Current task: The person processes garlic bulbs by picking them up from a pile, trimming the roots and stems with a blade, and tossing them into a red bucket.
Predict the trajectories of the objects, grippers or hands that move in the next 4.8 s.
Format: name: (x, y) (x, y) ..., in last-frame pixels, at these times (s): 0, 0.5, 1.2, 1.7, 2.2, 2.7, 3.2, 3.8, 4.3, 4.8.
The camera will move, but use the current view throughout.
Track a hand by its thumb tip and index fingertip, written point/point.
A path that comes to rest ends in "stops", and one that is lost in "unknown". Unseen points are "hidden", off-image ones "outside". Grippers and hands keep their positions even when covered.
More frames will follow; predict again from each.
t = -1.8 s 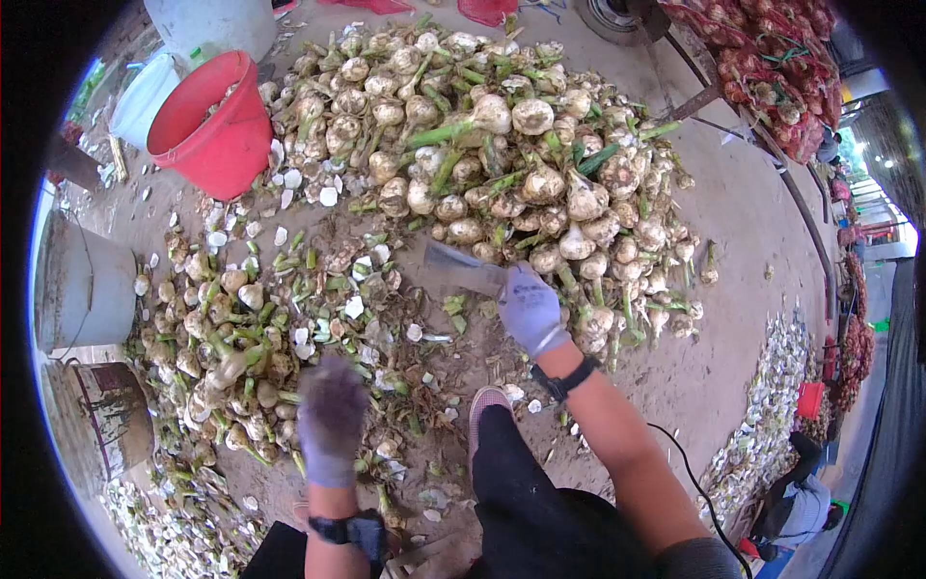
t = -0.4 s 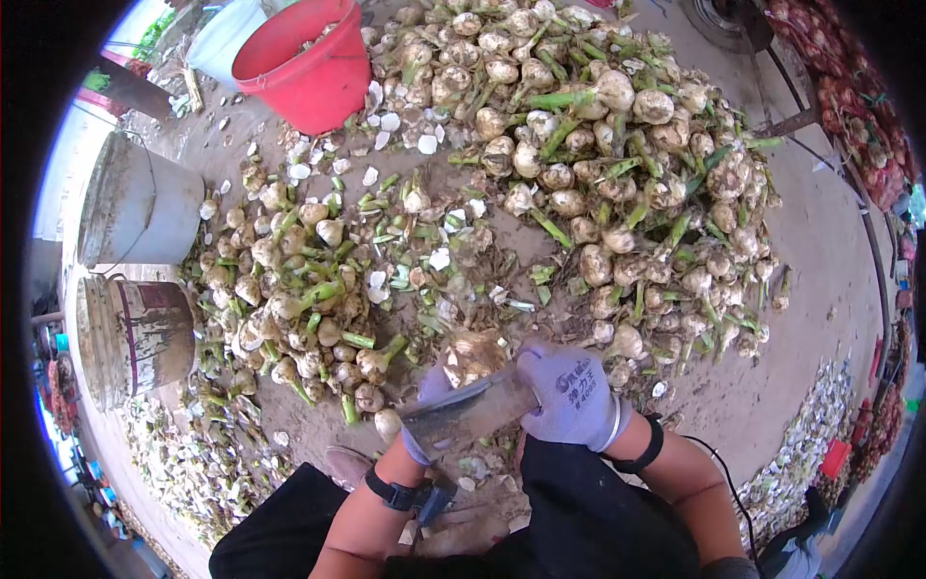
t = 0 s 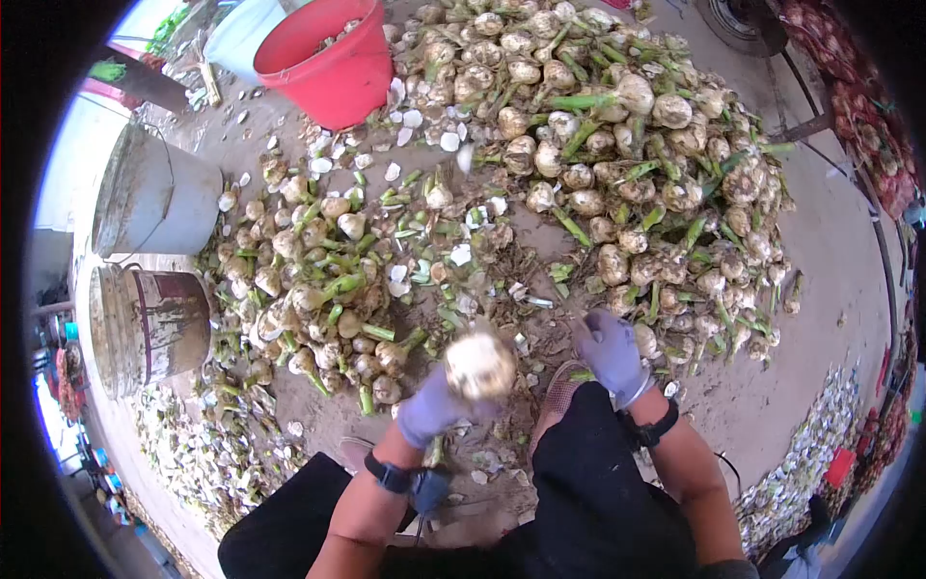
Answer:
steel cleaver: (504, 329) (520, 259) (541, 279) (512, 363) (588, 309) (628, 280) (575, 346) (508, 391) (508, 402) (520, 356)
garlic bulb with stalk: (479, 365) (377, 250) hidden hidden hidden hidden hidden hidden hidden hidden
garlic bulb with stalk: (437, 194) (437, 194) (312, 212) hidden hidden hidden hidden hidden hidden hidden
garlic bulb with stalk: hidden hidden (513, 276) (489, 330) (480, 345) hidden hidden hidden hidden hidden
garlic bulb with stalk: hidden hidden hidden hidden hidden (622, 304) (553, 325) (499, 353) (491, 377) (482, 386)
left hand: (494, 414)/(498, 342) (411, 241)/(427, 232) (300, 226)/(290, 204) (512, 375)/(479, 303) (513, 370)/(504, 336) (375, 303)/(389, 287) (551, 338)/(551, 310) (501, 340)/(517, 330) (519, 394)/(505, 356) (506, 378)/(504, 360)
right hand: (574, 340)/(584, 325) (524, 281)/(540, 278) (525, 308)/(540, 297) (532, 368)/(536, 333) (586, 331)/(592, 329) (643, 317)/(655, 314) (579, 375)/(590, 346) (561, 395)/(564, 358) (553, 398)/(554, 363) (555, 361)/(561, 330)

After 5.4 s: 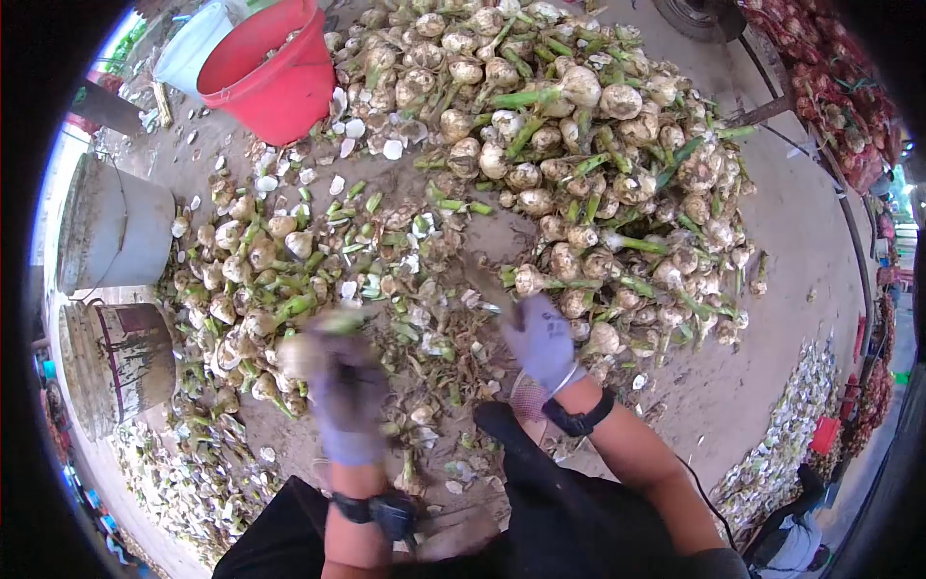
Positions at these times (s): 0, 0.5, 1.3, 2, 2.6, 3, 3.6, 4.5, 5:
steel cleaver: (489, 287) (482, 360) (515, 317) (544, 328) (503, 368) (492, 323) (424, 395) (444, 420) (477, 345)
garlic bulb with stalk: (528, 279) (437, 342) (419, 323) hidden hidden hidden hidden hidden hidden
garlic bulb with stalk: hidden hidden hidden (461, 333) (465, 374) (407, 332) hidden hidden hidden
garlic bulb with stalk: hidden (575, 300) (575, 300) (575, 300) (575, 300) (575, 300) (457, 334) (442, 374) (412, 349)
left hand: (313, 345)/(317, 321) (461, 363)/(451, 317) (450, 340)/(427, 308) (496, 361)/(471, 314) (487, 410)/(475, 360) (439, 328)/(422, 301) (448, 316)/(478, 311) (406, 346)/(457, 346) (450, 349)/(427, 325)
right hand: (498, 325)/(514, 317) (492, 375)/(495, 334) (508, 360)/(516, 353) (518, 376)/(527, 341) (525, 370)/(528, 346) (506, 359)/(517, 357) (493, 373)/(485, 344) (500, 415)/(495, 373) (496, 372)/(510, 377)

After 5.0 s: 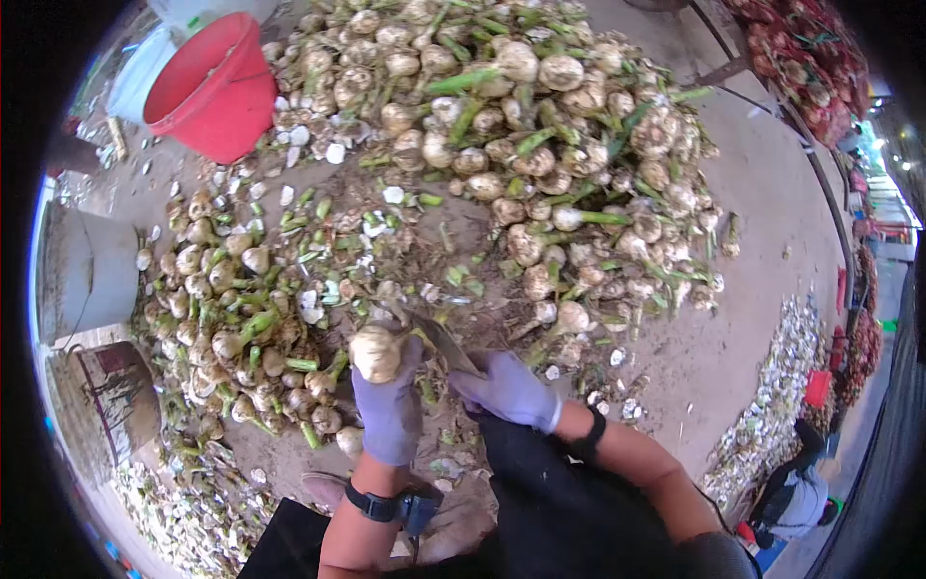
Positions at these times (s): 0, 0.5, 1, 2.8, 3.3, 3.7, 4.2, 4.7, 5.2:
steel cleaver: (437, 340) (504, 267) (430, 389) (485, 292) (462, 321) (504, 222) (475, 235) (430, 373) (429, 298)
garlic bulb with stalk: (540, 281) (545, 264) (423, 354) (417, 409) (280, 351) hidden hidden hidden hidden
garlic bulb with stalk: (524, 243) (524, 243) (524, 243) (524, 243) (524, 243) (504, 258) (454, 300) (412, 343) (326, 321)
left hand: (406, 348)/(381, 326) (416, 330)/(438, 323) (452, 391)/(417, 327) (437, 435)/(423, 372) (297, 340)/(298, 319) (420, 323)/(423, 307) (463, 340)/(437, 303) (438, 374)/(405, 315) (363, 317)/(344, 293)
right hand: (460, 365)/(476, 368) (527, 300)/(544, 291) (486, 382)/(485, 352) (506, 337)/(512, 317) (470, 334)/(487, 323) (511, 261)/(528, 245) (470, 289)/(476, 293) (481, 371)/(471, 330) (427, 345)/(443, 356)

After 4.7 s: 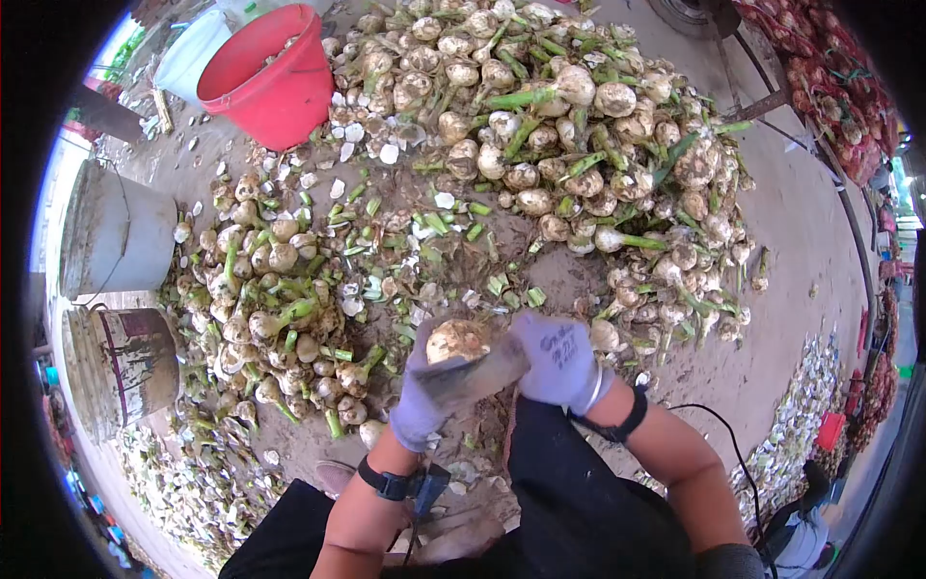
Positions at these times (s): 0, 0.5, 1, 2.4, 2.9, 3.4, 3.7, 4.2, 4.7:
steel cleaver: (469, 375) (476, 303) (488, 250) (473, 309) (484, 204) (481, 227) (471, 246) (470, 264) (455, 395)
garlic bulb with stalk: (457, 343) (372, 313) hidden hidden hidden hidden hidden hidden hidden
garlic bulb with stalk: (554, 227) (554, 227) (554, 227) (389, 318) hidden hidden hidden hidden hidden
garlic bulb with stalk: hidden hidden hidden (401, 254) (426, 273) (229, 248) hidden hidden hidden
left hand: (480, 375)/(452, 316) (410, 314)/(393, 289) (310, 303)/(324, 281) (390, 323)/(389, 293) (425, 298)/(414, 252) (250, 245)/(221, 235) (434, 338)/(429, 317) (454, 359)/(446, 336) (477, 372)/(442, 321)
right hand: (517, 378)/(512, 338) (470, 347)/(483, 360) (517, 271)/(536, 253) (482, 348)/(486, 354) (516, 225)/(533, 208) (524, 230)/(523, 210) (518, 249)/(517, 230) (507, 281)/(518, 266) (511, 392)/(505, 358)

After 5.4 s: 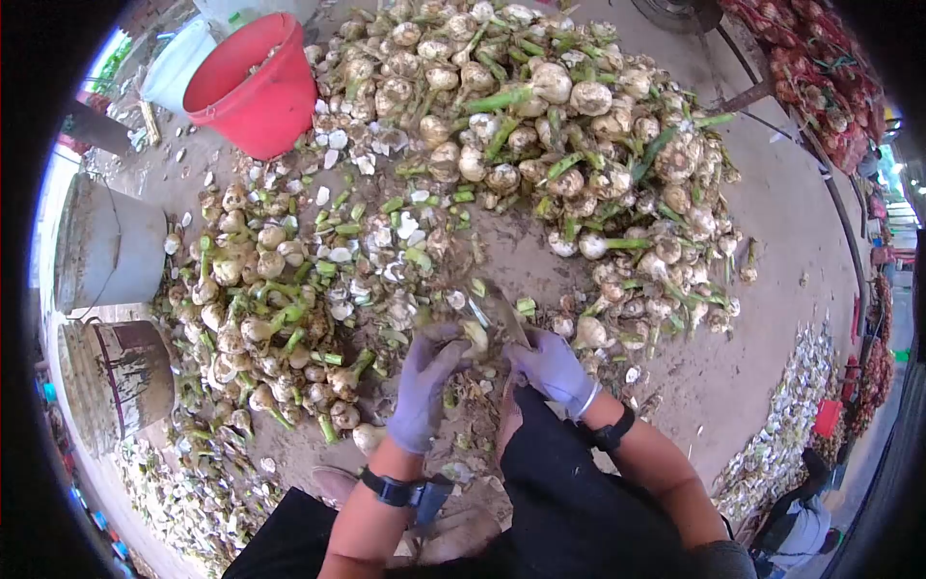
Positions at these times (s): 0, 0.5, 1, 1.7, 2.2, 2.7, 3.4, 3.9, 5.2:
steel cleaver: (506, 317) (539, 324) (454, 414) (595, 309) (486, 371) (536, 338) (449, 283) (447, 392) (489, 351)
garlic bulb with stalk: (469, 340) (462, 352) (456, 364) hidden hidden hidden hidden hidden hidden
garlic bulb with stalk: (590, 333) (590, 333) (590, 333) (628, 327) (480, 336) (424, 331) hidden hidden hidden
left hand: (459, 348)/(454, 329) (458, 361)/(474, 314) (479, 385)/(456, 332) (278, 342)/(286, 311) (498, 370)/(475, 316) (456, 356)/(413, 312) (455, 346)/(433, 317) (476, 381)/(459, 333) (433, 312)/(452, 296)
right hand: (505, 349)/(511, 356) (538, 347)/(551, 354) (509, 407)/(510, 379) (585, 339)/(604, 333) (527, 377)/(529, 341) (524, 358)/(535, 354) (467, 319)/(486, 302) (505, 388)/(499, 350) (486, 375)/(493, 353)

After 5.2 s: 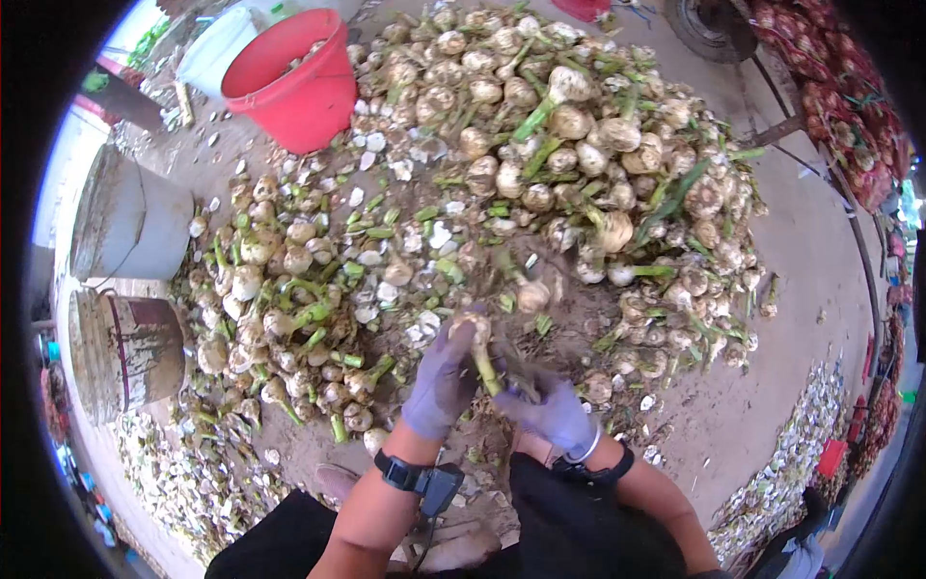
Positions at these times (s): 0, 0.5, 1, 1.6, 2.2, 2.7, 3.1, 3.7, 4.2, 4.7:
steel cleaver: (514, 369) (459, 412) (469, 355) (479, 355) (479, 394) (496, 340) (463, 334) (508, 295) (483, 401) (553, 213)
garlic bulb with stalk: (469, 330) (465, 373) (390, 364) hidden hidden hidden hidden hidden hidden hidden
garlic bulb with stalk: (532, 297) (532, 297) (532, 297) (451, 373) (454, 384) (399, 368) (378, 360) hidden hidden hidden
garlic bulb with stalk: hidden hidden hidden (539, 301) (539, 301) (539, 301) (539, 301) (471, 360) (472, 373) hidden
left hand: (463, 327)/(483, 311) (495, 404)/(462, 340) (396, 368)/(391, 339) (477, 394)/(450, 341) (484, 419)/(466, 372) (413, 374)/(399, 337) (375, 361)/(365, 337) (498, 389)/(463, 325) (497, 402)/(478, 353) (369, 329)/(423, 325)
right hand: (509, 393)/(517, 372) (515, 412)/(516, 377) (489, 387)/(499, 380) (499, 402)/(503, 352) (516, 388)/(515, 363) (500, 372)/(511, 375) (482, 361)/(492, 349) (493, 360)/(492, 351) (528, 389)/(525, 360) (565, 263)/(583, 238)

